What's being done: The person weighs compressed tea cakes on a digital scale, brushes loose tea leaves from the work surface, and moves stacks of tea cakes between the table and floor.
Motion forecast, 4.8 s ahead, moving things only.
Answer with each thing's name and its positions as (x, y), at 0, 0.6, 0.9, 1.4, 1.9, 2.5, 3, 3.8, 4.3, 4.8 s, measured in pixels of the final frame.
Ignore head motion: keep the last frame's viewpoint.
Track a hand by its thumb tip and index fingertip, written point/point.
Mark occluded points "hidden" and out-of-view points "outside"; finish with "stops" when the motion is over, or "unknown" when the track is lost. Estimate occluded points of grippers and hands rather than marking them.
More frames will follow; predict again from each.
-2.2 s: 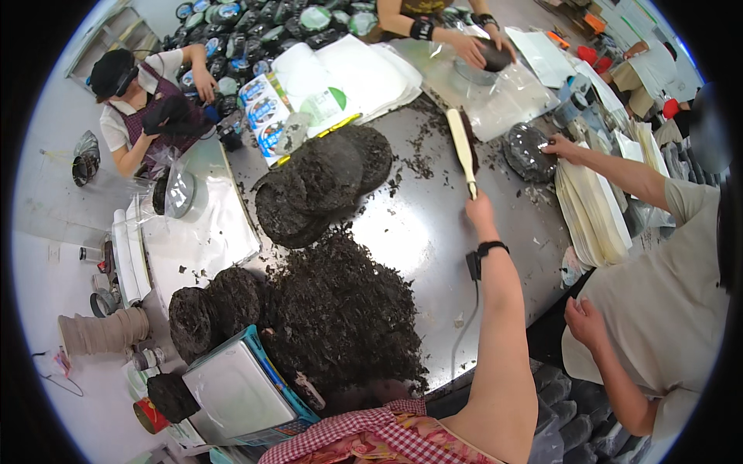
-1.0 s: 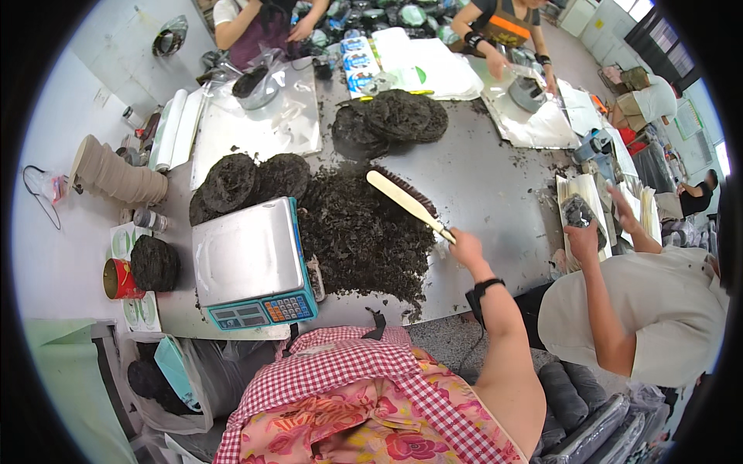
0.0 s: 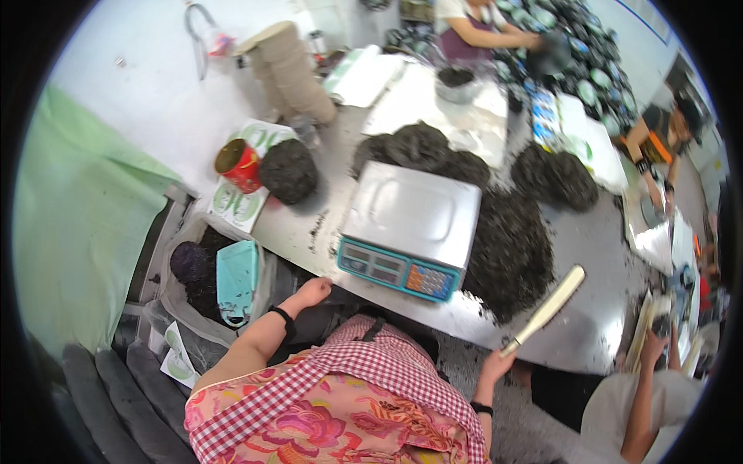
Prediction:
cream-handled brush: (548, 307) (386, 167) (321, 135) (264, 204) (230, 216) stops
stack of dark round tea cakes: (289, 172) (299, 172) (312, 194) (313, 196) (313, 196) (311, 196) (505, 176) (545, 265) (540, 226) (450, 204)
left hand: (328, 287)/(329, 281) (293, 186)/(274, 183) (309, 211)/(289, 205) (276, 219)/(277, 215) (266, 208)/(255, 204) (295, 199)/(282, 196) (477, 191)/(478, 154) (511, 211)/(530, 201) (522, 238)/(542, 226) (423, 191)/(418, 173)
right hand: (500, 350)/(509, 344) (391, 256)/(395, 251) (334, 183)/(337, 180) (289, 253)/(292, 234) (359, 272)/(361, 255) (497, 265)/(513, 260) (524, 253)/(517, 247) (554, 271)/(554, 267) (553, 272)/(551, 273) (559, 307)/(559, 301)

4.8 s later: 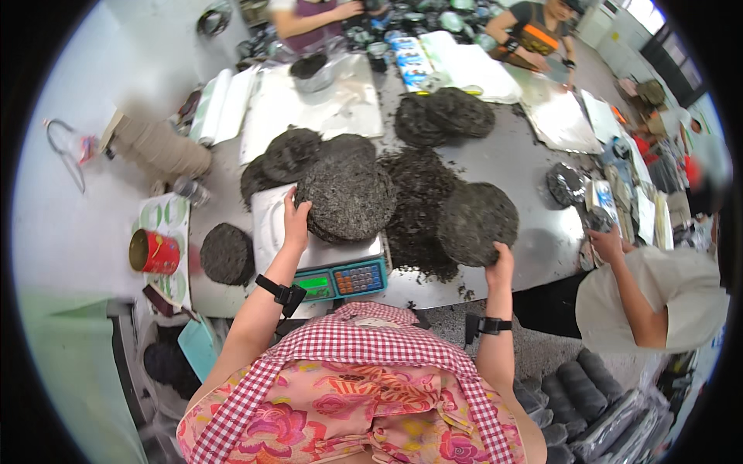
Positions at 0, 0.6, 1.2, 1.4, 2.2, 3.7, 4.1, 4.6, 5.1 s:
stack of dark round tea cakes: (346, 197) (340, 210) (340, 210) (340, 210) (338, 221) (532, 136) stops
dark round tea cake: (477, 224) (388, 183) (278, 190) (276, 196) (297, 189) (333, 198) (348, 220) (311, 221) (311, 221)
stack of dark round tea cakes: (228, 254) (228, 254) (228, 254) (228, 254) (228, 254) (228, 254) (228, 254) (240, 255) (235, 171)
left hand: (312, 202)/(302, 185) (290, 186)/(298, 180) (254, 212)/(264, 203) (249, 219)/(258, 211) (272, 216)/(280, 206) (298, 211)/(301, 205) (313, 225)/(307, 217) (238, 266)/(234, 282) (230, 199)/(207, 188)
right hand: (497, 243)/(494, 236) (425, 196)/(415, 185) (456, 216)/(468, 209) (469, 218)/(490, 217) (357, 209)/(352, 178) (461, 164)/(455, 164) (385, 223)/(392, 208) (348, 245)/(348, 215) (381, 237)/(384, 219)

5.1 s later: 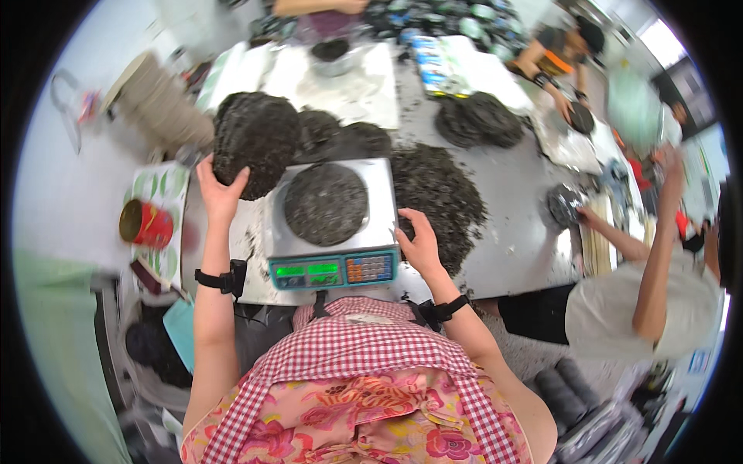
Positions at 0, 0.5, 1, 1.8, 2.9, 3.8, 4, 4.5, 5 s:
stack of dark round tea cakes: (255, 144) (494, 211) (487, 173) (333, 201) (362, 201) (356, 204) (360, 202) (370, 197) (520, 165)
thin stack of dark tea cakes: hidden hidden (505, 217) (492, 257) stops
left hand: (246, 172)/(221, 158) (482, 240)/(490, 210) (481, 194)/(487, 179) (281, 203)/(268, 187) (297, 219)/(275, 206) (292, 219)/(280, 204) (275, 240)/(264, 227) (339, 218)/(316, 200) (433, 183)/(430, 159)
right hand: (399, 229)/(404, 211) (514, 221)/(500, 209) (509, 225)/(504, 215) (509, 279)/(504, 267) (456, 199)/(470, 188) (374, 201)/(369, 169) (414, 190)/(418, 164) (420, 204)/(426, 190) (536, 191)/(533, 182)

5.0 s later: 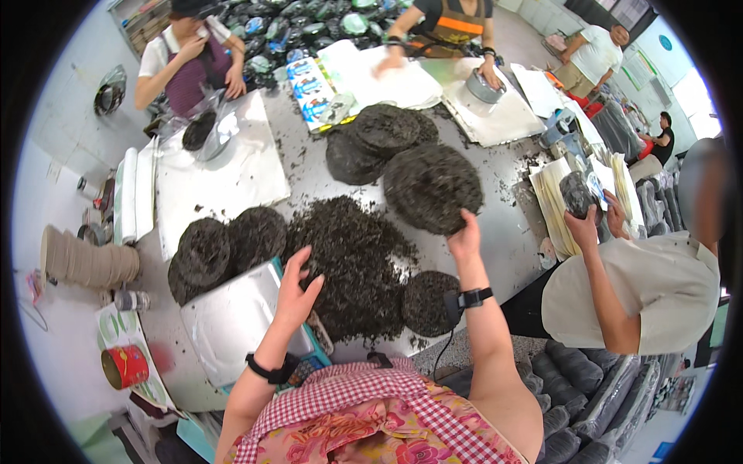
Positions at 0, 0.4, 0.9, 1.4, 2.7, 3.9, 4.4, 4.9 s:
stack of dark round tea cakes: (432, 188) (461, 131) (448, 131) (448, 131) (448, 131) hidden hidden hidden
thin stack of dark tea cakes: (431, 303) (431, 303) (431, 303) (424, 297) (346, 303) (238, 347) stops
left hand: (319, 279)/(308, 250) (283, 297)/(275, 275) (294, 304)/(287, 281) (339, 332)/(339, 307) (312, 291)/(299, 271) (296, 446)/(314, 433) outside/(342, 456) (375, 461)/(394, 454)
right hand: (463, 210)/(456, 198) (470, 150)/(468, 147) (454, 166)/(453, 169) (438, 308)/(453, 305) (373, 303)/(379, 291) (363, 462)/(351, 446) outside/(392, 461) outside

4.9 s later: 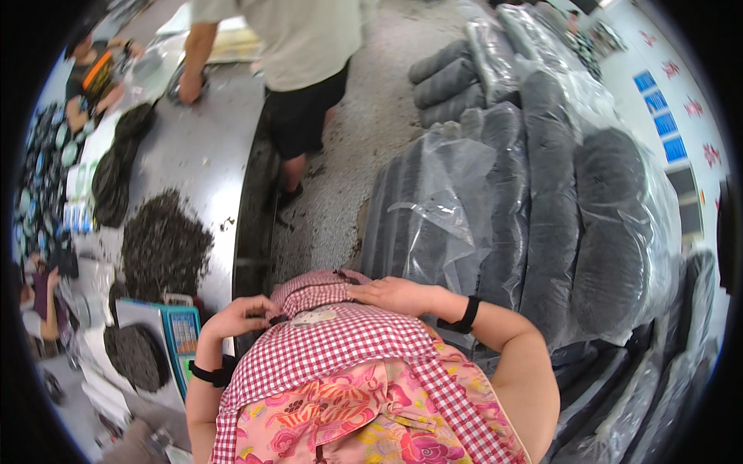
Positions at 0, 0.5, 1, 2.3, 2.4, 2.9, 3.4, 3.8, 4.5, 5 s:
long column of tea cakes: hidden hidden hidden hidden hidden hidden hidden hidden (417, 257) (413, 230)
clear plastic bag: (432, 215) (432, 215) (432, 215) (432, 215) (432, 215) (424, 208) (426, 213) (426, 212) (416, 224) (407, 221)
left hand: (273, 332)/(285, 309) (323, 253)/(330, 247) (333, 213)/(339, 214) (336, 201)/(344, 181) (312, 154)/(316, 127) outside (502, 15)/outside (406, 252)/(432, 264) (434, 199)/(439, 191) (429, 162)/(433, 153)
right hand: (378, 310)/(352, 293) (394, 314)/(384, 282) (383, 271)/(376, 244) (452, 277)/(473, 261) (449, 271)/(470, 254) (442, 293)/(466, 281) (432, 309)/(441, 297) (414, 308)/(413, 301) (414, 282)/(423, 286) (409, 308)/(420, 314)

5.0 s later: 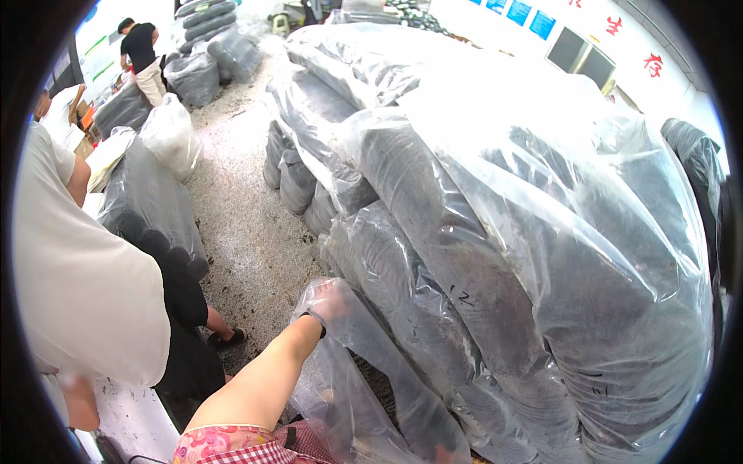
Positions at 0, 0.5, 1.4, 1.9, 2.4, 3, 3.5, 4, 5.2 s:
long column of tea cakes: (377, 383) (356, 381) (454, 438) outside outside hidden hidden hidden hidden
clear plastic bag: (366, 371) (350, 376) hidden hidden hidden hidden hidden hidden hidden
left hand: (340, 303)/(337, 288) (323, 308)/(323, 297) (330, 317)/(332, 296) (392, 316)/(389, 283) outside/(633, 455) unknown
right hand: (428, 438)/(443, 431) (418, 440)/(436, 431) outside unknown

